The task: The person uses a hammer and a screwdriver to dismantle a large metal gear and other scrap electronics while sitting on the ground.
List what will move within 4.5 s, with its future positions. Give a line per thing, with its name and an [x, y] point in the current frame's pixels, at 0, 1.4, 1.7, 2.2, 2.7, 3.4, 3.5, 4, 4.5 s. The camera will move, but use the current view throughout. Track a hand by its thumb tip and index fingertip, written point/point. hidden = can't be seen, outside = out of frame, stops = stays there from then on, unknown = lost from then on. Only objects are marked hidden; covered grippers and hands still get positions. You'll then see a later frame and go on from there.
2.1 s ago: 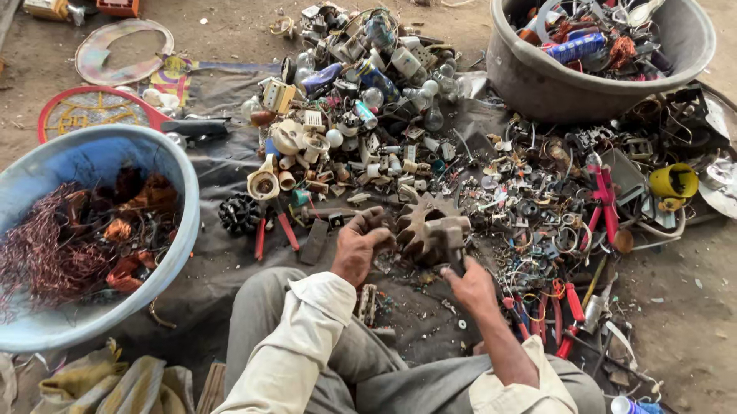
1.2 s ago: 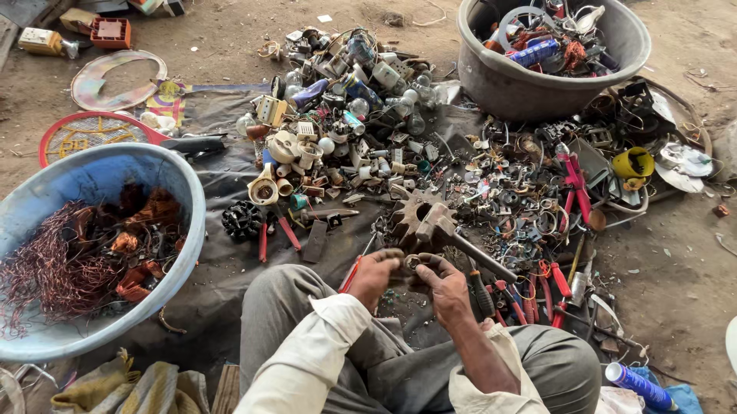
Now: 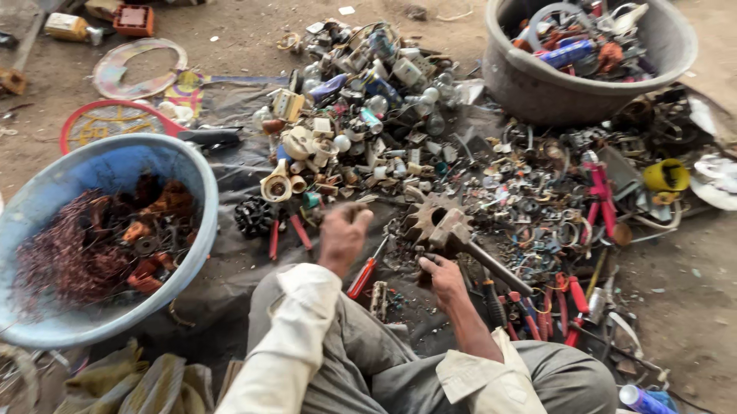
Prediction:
left hand: [366, 212]/[365, 209] [435, 273]/[432, 281] [434, 272]/[423, 284] [435, 289]/[409, 295] [435, 286]/[412, 296] [429, 262]/[420, 274] [433, 267]/[420, 281] [437, 264]/[428, 281] [352, 138]/[352, 130]
right hand: [421, 258]/[417, 257] [401, 302]/[394, 281] [408, 308]/[403, 288] [410, 333]/[419, 331] [397, 339]/[392, 331] [398, 312]/[400, 303] [398, 317]/[405, 315] [402, 315]/[409, 315] [423, 277]/[427, 259]

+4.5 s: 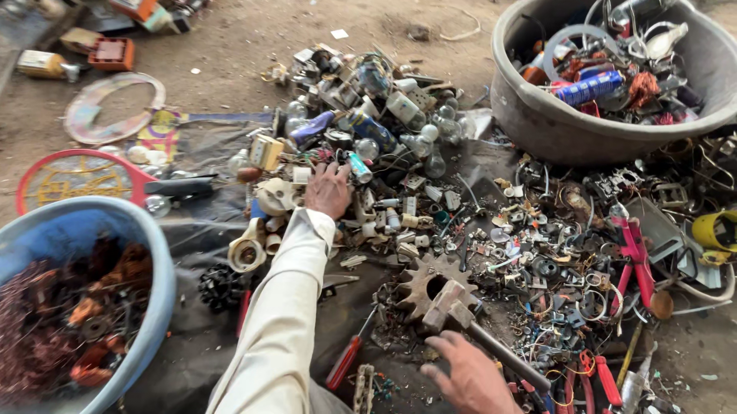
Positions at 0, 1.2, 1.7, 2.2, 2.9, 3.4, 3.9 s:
left hand: [345, 182]/[344, 172] [348, 278]/[354, 274] [344, 287]/[342, 277] [407, 328]/[407, 310] [415, 342]/[413, 313] [413, 336]/[412, 319] [412, 334]/[412, 313]
right hand: [425, 365]/[431, 336] [420, 365]/[424, 337] [413, 380]/[416, 350] [417, 345]/[416, 311] [425, 327]/[414, 313] stops

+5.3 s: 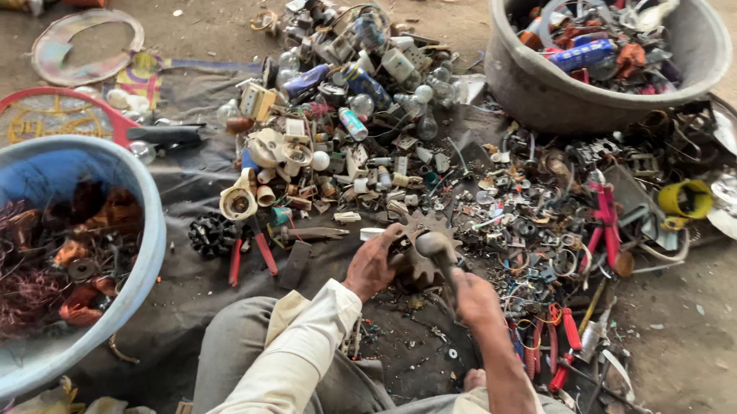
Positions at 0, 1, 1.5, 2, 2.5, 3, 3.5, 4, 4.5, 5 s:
metal hammer: [444, 263] [429, 263] [426, 264] [465, 279] [437, 286] [459, 278] [459, 278] [459, 278] [459, 278] [461, 283]
small dark metal component: [402, 241] hidden hidden [405, 238] [419, 248] [378, 249] [341, 250] [383, 267] hidden hidden
left hand: [393, 255]/[397, 223] [403, 259]/[394, 219] [398, 253]/[397, 217] [410, 252]/[394, 217] [419, 257]/[422, 235] [403, 260]/[401, 239] [361, 261]/[354, 242] [398, 274]/[380, 242] [308, 242]/[290, 227] [322, 285]/[300, 260]
right hand: [454, 271]/[452, 291] [437, 266]/[425, 289] [429, 272]/[421, 293] [453, 281]/[454, 289] [449, 276]/[445, 277] [467, 262]/[430, 266] [434, 265]/[431, 251] [390, 266]/[390, 254] [454, 273]/[461, 276] [431, 248]/[428, 230]

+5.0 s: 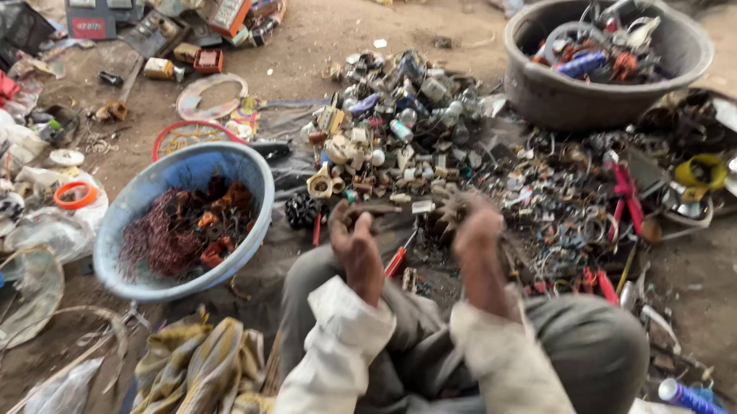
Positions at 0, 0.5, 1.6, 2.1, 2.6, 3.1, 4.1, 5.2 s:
white plug socket block: [423, 207] [423, 207] [416, 201] [425, 197] [445, 208] [424, 202] [416, 201] [385, 195]
beige rectangular switch block: [410, 282] [410, 282] [410, 282] [410, 282] [410, 282] [410, 282] [410, 282] [413, 262]
left hand: [364, 213]/[350, 200] [390, 186]/[387, 193] [412, 208]/[412, 206] [420, 204]/[422, 196] [434, 213]/[439, 214] [413, 201]/[423, 194] [406, 195]/[417, 193] [384, 184]/[384, 186]
right hand: [441, 196]/[440, 189] [467, 248]/[476, 240] [447, 263]/[459, 243] [448, 259]/[457, 244] [441, 224]/[449, 212] [457, 248]/[476, 239] [458, 249]/[484, 239] [409, 264]/[417, 246]

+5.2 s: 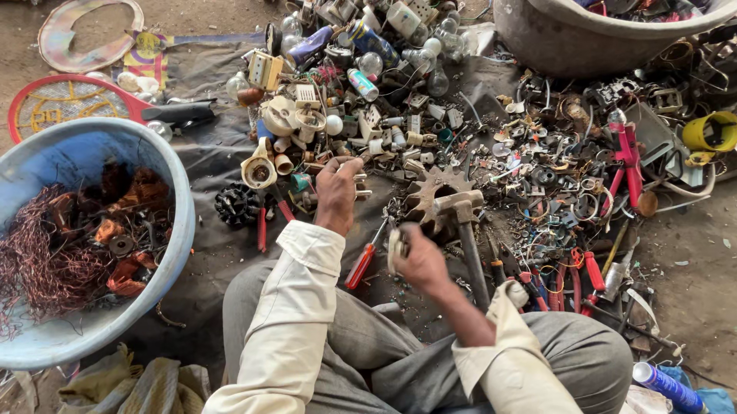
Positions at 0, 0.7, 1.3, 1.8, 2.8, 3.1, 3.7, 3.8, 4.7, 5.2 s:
metal hammer: [466, 230] [466, 230] [466, 230] [466, 230] [466, 230] [466, 230] [466, 230] [477, 215] [482, 193] [482, 193]
red-handled screwdriver: [363, 262] [363, 262] [363, 262] [363, 262] [363, 262] [363, 262] [363, 262] [363, 262] [403, 247] [426, 241]
white plug socket block: [358, 184] [370, 179] [380, 175] [387, 175] [402, 176] [399, 168] [338, 164] [310, 163] [347, 171] [383, 191]
beige rectangular switch block: [397, 250] [388, 164] stops
left hand: [357, 162]/[358, 162] [378, 145]/[383, 148] [378, 147]/[382, 150] [388, 146]/[394, 152] [402, 154]/[409, 156] [385, 178]/[401, 151] [321, 139]/[331, 141] [291, 137]/[303, 138] [339, 143]/[353, 149] [382, 165]/[395, 173]
right hand: [393, 254]/[402, 229] [440, 306]/[432, 301] [456, 233]/[456, 223] [564, 287]/[566, 281] [584, 327]/[589, 322] [587, 326]/[592, 321] [465, 270]/[456, 254] [465, 263]/[465, 242] [424, 257]/[416, 237] [427, 257]/[431, 242]

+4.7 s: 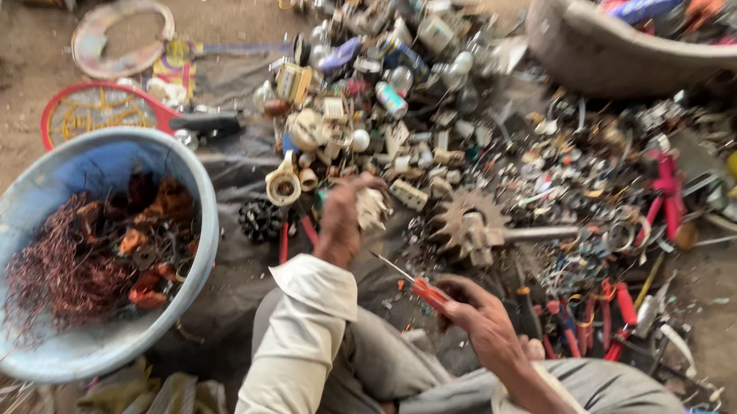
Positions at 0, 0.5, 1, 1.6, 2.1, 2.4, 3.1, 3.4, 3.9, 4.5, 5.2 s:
red-handled screwdriver: [426, 291] [453, 285] [451, 284] [425, 288] [430, 280] [448, 278] stops
black and yellow screwdriver: [527, 310] [527, 310] [527, 310] [527, 310] [527, 310] [518, 302] [488, 276] [438, 294] [438, 299] [447, 304] [443, 296]
white plug socket block: [371, 208] [408, 232] [407, 229] [354, 199] [362, 201] [368, 203] [388, 218] [399, 229] [404, 231] [409, 232] [410, 237]
left hand: [365, 180]/[378, 185] [408, 204]/[421, 213] [409, 204]/[420, 215] [341, 174]/[353, 177] [354, 176]/[363, 179] [362, 178]/[372, 180] [382, 185]/[399, 200] [402, 204]/[413, 214] [409, 209]/[417, 217] [411, 214]/[426, 226] [412, 221]/[423, 236]
right hand: [448, 306]/[440, 280] [451, 305]/[456, 286] [448, 302]/[453, 282] [427, 293]/[432, 283] [439, 293]/[440, 280] [500, 293]/[503, 293] [487, 294]/[481, 277] [441, 301]/[432, 281] [444, 290]/[431, 278] [454, 288]/[434, 287] [440, 305]/[437, 287]

